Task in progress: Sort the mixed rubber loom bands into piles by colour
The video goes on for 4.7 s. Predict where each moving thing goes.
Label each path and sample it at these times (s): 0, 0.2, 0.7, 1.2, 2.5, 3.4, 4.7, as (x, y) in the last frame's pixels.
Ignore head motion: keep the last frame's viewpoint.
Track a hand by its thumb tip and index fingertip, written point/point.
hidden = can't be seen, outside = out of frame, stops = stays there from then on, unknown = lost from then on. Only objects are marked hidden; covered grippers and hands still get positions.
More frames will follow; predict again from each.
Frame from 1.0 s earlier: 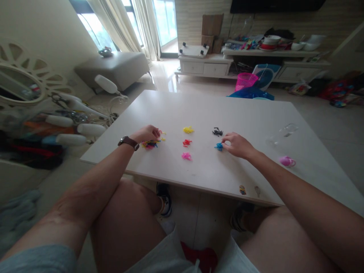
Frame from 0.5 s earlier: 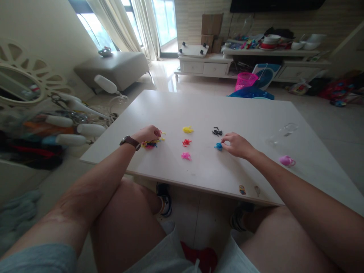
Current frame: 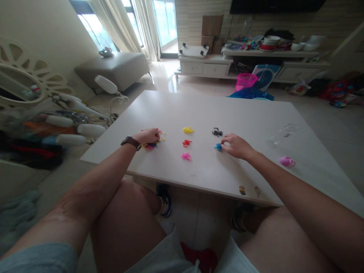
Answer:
left hand: (158, 141)/(157, 142) (158, 142)/(158, 141) (157, 140)/(155, 141) (159, 137)/(158, 137) (159, 140)/(160, 139) (184, 142)/(185, 140) (186, 147)/(186, 146)
right hand: (221, 145)/(221, 148) (221, 146)/(221, 148) (221, 146)/(221, 149) (220, 147)/(220, 149) (220, 148)/(219, 151) (209, 155)/(201, 145) (218, 142)/(215, 131)

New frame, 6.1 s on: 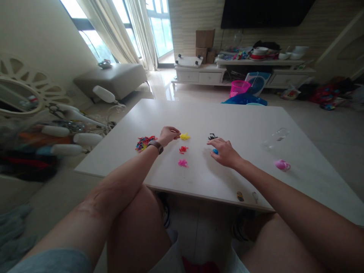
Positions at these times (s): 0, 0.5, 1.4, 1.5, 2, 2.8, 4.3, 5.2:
left hand: (185, 135)/(180, 134) (184, 131)/(181, 131) (155, 151)/(156, 149) (153, 152)/(155, 149) (153, 149)/(152, 149) (149, 144)/(151, 145) (153, 149)/(151, 148) (160, 147)/(155, 146)
right hand: (212, 151)/(206, 146) (212, 151)/(206, 146) (211, 155)/(207, 153) (211, 156)/(206, 154) (210, 159)/(205, 156) (217, 153)/(213, 152) (222, 160)/(217, 158) (220, 164)/(216, 163)

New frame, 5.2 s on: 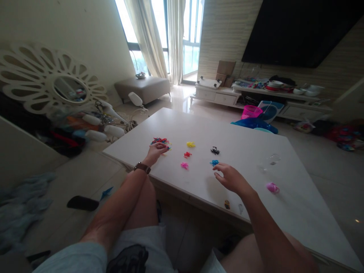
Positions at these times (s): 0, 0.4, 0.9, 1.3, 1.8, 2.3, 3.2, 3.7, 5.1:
blue loom band: hidden (187, 158) (196, 170) (197, 170) (198, 170) (218, 162) hidden hidden hidden
blue loom band: hidden hidden hidden hidden hidden (197, 171) (198, 171) (199, 172) (215, 164)
left hand: (169, 148)/(165, 147) (187, 159)/(184, 157) (196, 170)/(193, 167) (196, 169)/(193, 167) (196, 171)/(194, 168) stops
right hand: (216, 173)/(213, 172) (209, 174)/(203, 166) (202, 179)/(195, 174) (203, 179)/(196, 175) (203, 176)/(197, 174) (219, 164)/(218, 163) (202, 178)/(197, 174) (202, 176)/(198, 175) (217, 167)/(215, 166)

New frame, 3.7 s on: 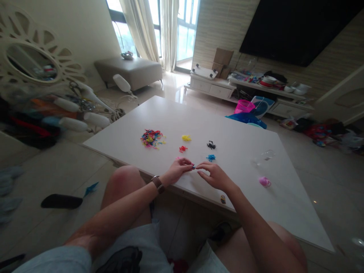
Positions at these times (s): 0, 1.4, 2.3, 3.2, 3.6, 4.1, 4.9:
blue loom band: (195, 168) (211, 159) hidden hidden hidden hidden hidden
black loom band: hidden hidden (195, 167) (196, 168) (210, 153) (213, 146) hidden
right hand: (198, 172)/(194, 171) (213, 162)/(210, 161) (197, 172)/(192, 168) (198, 170)/(194, 169) (211, 155)/(208, 153) (214, 151)/(214, 145) (198, 172)/(192, 166)

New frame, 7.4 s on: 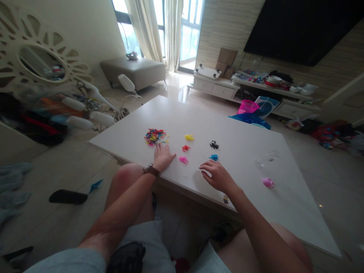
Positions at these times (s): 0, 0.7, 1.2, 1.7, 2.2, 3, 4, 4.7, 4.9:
blue loom band: hidden hidden (167, 138) (184, 144) (194, 157) (198, 164) stops
yellow loom band: hidden hidden hidden (180, 145) (191, 157) (195, 163) (195, 161) (196, 160) hidden
left hand: (174, 154)/(166, 145) (166, 141)/(165, 138) (168, 139)/(163, 139) (182, 147)/(179, 147) (193, 159)/(189, 158) (197, 166)/(194, 164) (197, 161)/(197, 163) stops
right hand: (203, 172)/(198, 171) (202, 173)/(199, 173) (202, 173)/(199, 174) (202, 173)/(198, 172) (202, 171)/(195, 158) (202, 171)/(196, 156) unknown

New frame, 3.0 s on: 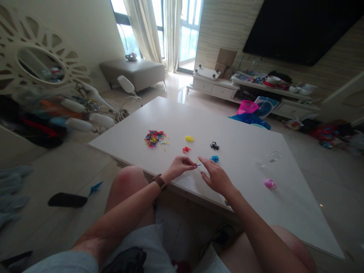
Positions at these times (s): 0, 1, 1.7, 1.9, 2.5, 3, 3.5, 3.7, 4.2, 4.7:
blue loom band: (199, 165) (200, 164) (200, 164) (200, 164) (201, 167) (201, 166) (218, 159) (217, 160) (216, 159) hidden
yellow loom band: (196, 165) (196, 162) (196, 162) hidden hidden hidden (198, 165) (198, 165) (196, 164) (183, 136)
left hand: (197, 167)/(195, 166) (198, 163)/(198, 165) (197, 162)/(197, 164) (198, 163)/(198, 165) (200, 166)/(200, 167) (199, 165)/(199, 167) (197, 164)/(197, 166) (198, 165)/(198, 167) (197, 164)/(197, 166) (182, 137)/(182, 137)

